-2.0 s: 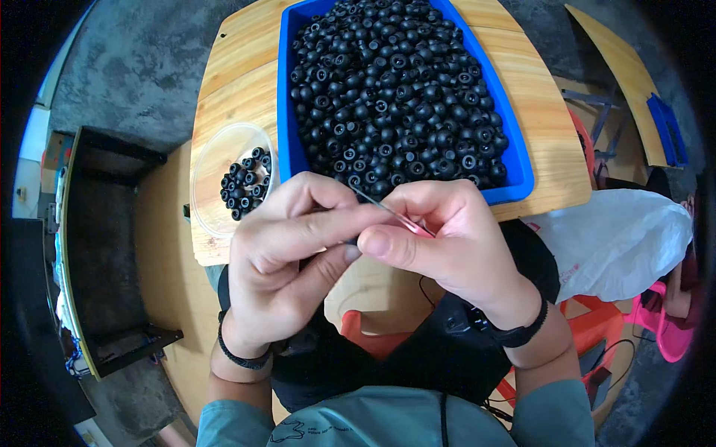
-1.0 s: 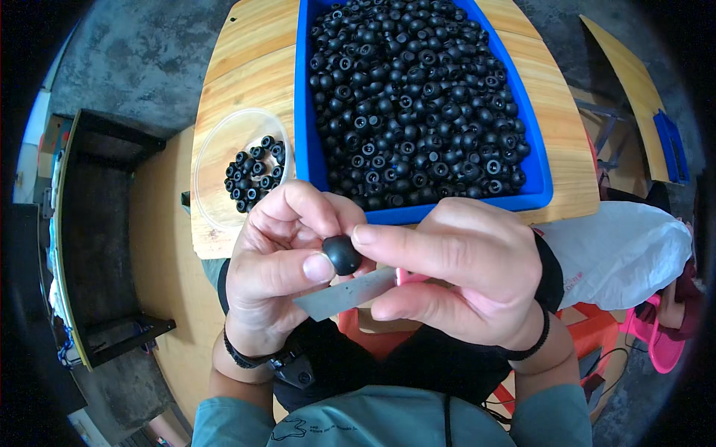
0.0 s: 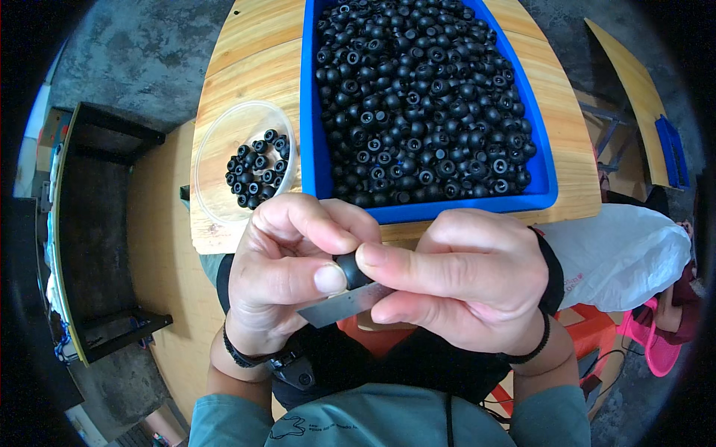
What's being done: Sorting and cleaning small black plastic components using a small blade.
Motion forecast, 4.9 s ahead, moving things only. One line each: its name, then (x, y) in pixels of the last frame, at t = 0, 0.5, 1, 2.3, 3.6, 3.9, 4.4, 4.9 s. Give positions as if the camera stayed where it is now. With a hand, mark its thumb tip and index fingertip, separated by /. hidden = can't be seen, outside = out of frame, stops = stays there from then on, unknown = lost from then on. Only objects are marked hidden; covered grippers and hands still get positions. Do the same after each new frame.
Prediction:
small knife with pink handle: (383, 291) (377, 289) (375, 290) (537, 176) (454, 224) (424, 242) (402, 265) (392, 276)
black plastic knob: hidden hidden hidden hidden (400, 236) (382, 219) (361, 242) (358, 253)
left hand: (331, 289)/(332, 247) (330, 282)/(330, 240) (331, 279)/(326, 240) (341, 167)/(350, 154) (397, 225)/(396, 186) (361, 226)/(390, 180) (332, 245)/(354, 206) (335, 267)/(349, 224)
right hand: (376, 318)/(370, 255) (372, 312)/(368, 257) (370, 314)/(366, 258) (496, 184)/(495, 192) (415, 249)/(430, 221) (393, 267)/(415, 205) (384, 295)/(385, 223) (380, 301)/(378, 238)

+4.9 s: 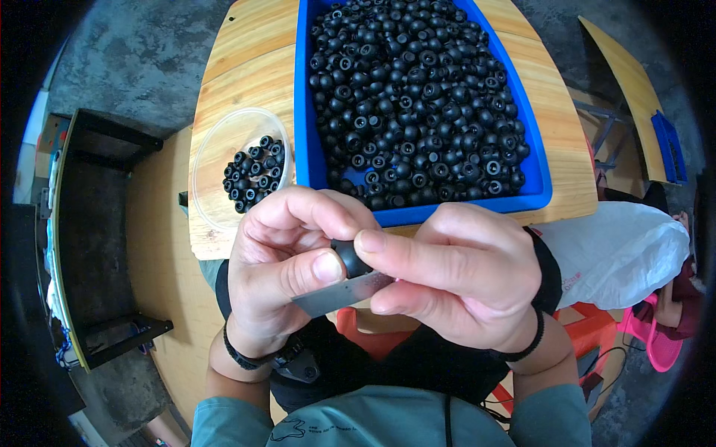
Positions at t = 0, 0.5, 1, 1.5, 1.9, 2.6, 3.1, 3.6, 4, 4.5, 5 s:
small knife with pink handle: (386, 279) (377, 267) (395, 274) (387, 281) (389, 281) (371, 287) (499, 145) (533, 163) (440, 264) (405, 261) (389, 272)
black plastic knob: (351, 257) (350, 249) (343, 255) (344, 263) (344, 265) (337, 265) hidden hidden hidden hidden hidden
black plastic knob: hidden hidden hidden hidden hidden hidden hidden hidden (378, 231) (337, 228) (345, 260)
left hand: (330, 272)/(342, 229) (333, 266)/(345, 223) (283, 220)/(364, 229) (288, 232)/(362, 243) (293, 234)/(362, 251) (292, 228)/(359, 255) (270, 166)/(265, 150) (357, 156)/(352, 140) (380, 249)/(381, 212) (313, 223)/(357, 185) (321, 279)/(330, 236)
right hand: (374, 303)/(371, 242) (373, 293)/(369, 227) (380, 306)/(376, 226) (375, 311)/(366, 246) (375, 313)/(365, 246) (373, 311)/(360, 246) (536, 164)/(486, 127) (556, 175)/(512, 140) (434, 282)/(424, 232) (387, 292)/(383, 240) (374, 303)/(368, 238)

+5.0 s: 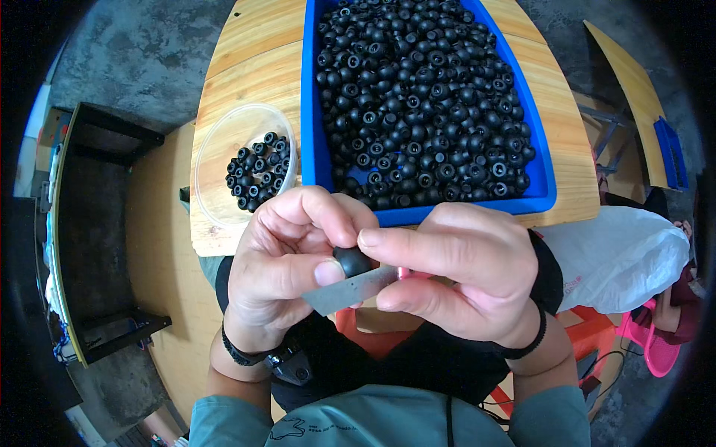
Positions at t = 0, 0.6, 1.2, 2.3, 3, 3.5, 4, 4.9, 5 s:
small knife with pink handle: (397, 274) (386, 288) (389, 271) (516, 177) (481, 201) (405, 279) (394, 292) (457, 242) (453, 247)
black plastic knob: hidden hidden hidden hidden (374, 214) (357, 263) (357, 275) (358, 261) (358, 261)
left hand: (328, 280)/(338, 236) (330, 290)/(340, 244) (334, 281)/(342, 240) (333, 131)/(329, 110) (355, 225)/(392, 186) (338, 285)/(345, 237) (333, 298)/(340, 247) (328, 263)/(362, 206) (316, 259)/(364, 207)
right hand: (381, 305)/(376, 239) (376, 314)/(370, 254) (394, 292)/(378, 233) (530, 189)/(495, 148) (473, 223)/(461, 173) (388, 304)/(385, 243) (385, 315)/(380, 260) (444, 289)/(425, 198) (434, 294)/(420, 199)

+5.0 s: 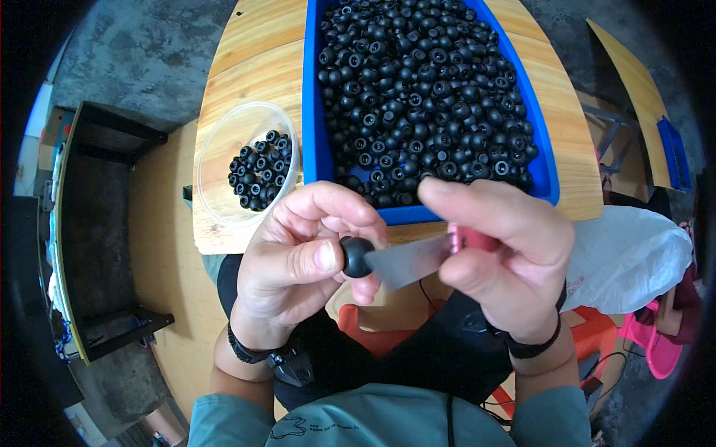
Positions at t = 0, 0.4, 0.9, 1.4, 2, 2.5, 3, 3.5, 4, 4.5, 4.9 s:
small knife with pink handle: (451, 242) (399, 286) (384, 294) (499, 182) (524, 174) (463, 205) (394, 264) (409, 247) (398, 258) (393, 262) (383, 269)
black plastic knob: (356, 256) (356, 267) (352, 273) (247, 171) hidden hidden hidden hidden hidden hidden hidden
black plastic knob: hidden hidden hidden hidden hidden (373, 217) (353, 217) (348, 208) (354, 241) (353, 246) (351, 251)
left hand: (314, 254)/(362, 202) (309, 232)/(368, 242) (314, 239)/(366, 249) (237, 166)/(245, 163) (344, 144)/(354, 133) (370, 247)/(394, 190) (331, 234)/(349, 193) (323, 213)/(354, 167) (332, 246)/(347, 214) (329, 254)/(344, 221) (329, 259)/(342, 230)
right hand: (431, 289)/(418, 194) (386, 317)/(379, 246) (381, 320)/(371, 260) (489, 209)/(471, 148) (523, 189)/(509, 137) (451, 219)/(449, 175) (383, 286)/(369, 233) (391, 279)/(386, 210) (385, 281)/(383, 225) (384, 284)/(382, 230) (378, 289)/(374, 239)

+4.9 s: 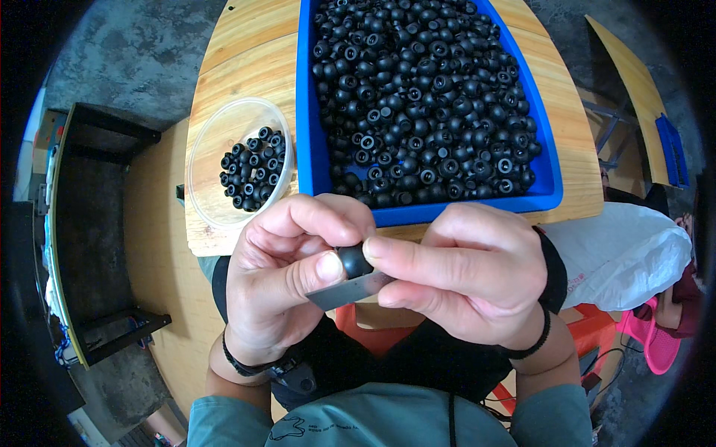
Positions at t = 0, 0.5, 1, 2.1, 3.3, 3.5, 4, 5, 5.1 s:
small knife with pink handle: (388, 278) (385, 274) (408, 250) (526, 164) (422, 294) (414, 299) (405, 300) (418, 271) (411, 270)
black plastic knob: (354, 260) (355, 258) (377, 277) hidden hidden hidden hidden hidden hidden
left hand: (330, 271)/(344, 238) (337, 270)/(345, 235) (347, 277)/(361, 238) (353, 109)/(352, 97) (345, 286)/(361, 230) (349, 293)/(363, 241) (352, 292)/(360, 243) (350, 276)/(361, 239) (339, 277)/(350, 242)
right hand: (382, 298)/(379, 247) (385, 292)/(380, 240) (375, 306)/(381, 181) (502, 184)/(506, 128) (401, 313)/(403, 250) (401, 316)/(397, 260) (393, 320)/(393, 263) (394, 300)/(382, 246) (394, 290)/(379, 252)

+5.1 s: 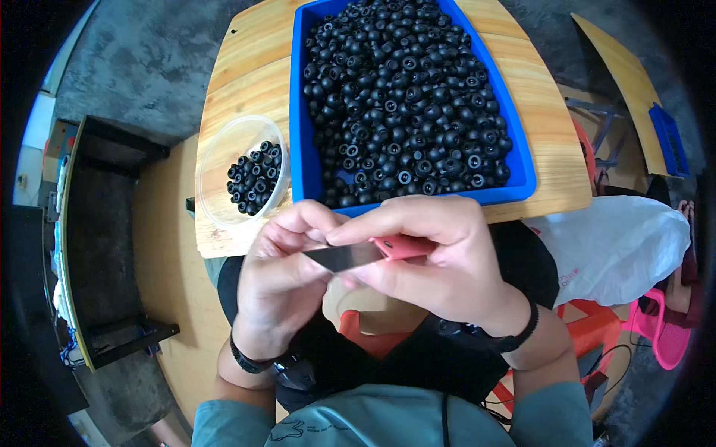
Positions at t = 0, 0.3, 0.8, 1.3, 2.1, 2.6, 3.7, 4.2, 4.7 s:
small knife with pink handle: (377, 248) (450, 138) (449, 92) (444, 135) (414, 101) (311, 202) (329, 168) (315, 202) (312, 212)
black plastic knob: hidden hidden hidden (366, 159) (322, 132) (284, 182) (299, 199) (285, 191) (280, 196)
left hand: (316, 252)/(327, 226) (243, 189)/(246, 188) (352, 155)/(333, 146) (377, 177)/(372, 150) (302, 142)/(312, 104) (255, 186)/(284, 155) (275, 192)/(305, 157) (252, 167)/(303, 170) (242, 175)/(289, 179)
right hand: (363, 266)/(349, 232) (424, 166)/(415, 157) (427, 109)/(421, 98) (414, 143)/(412, 135) (400, 111)/(404, 65) (300, 230)/(294, 163) (309, 193)/(322, 139) (302, 233)/(300, 170) (306, 234)/(296, 181)

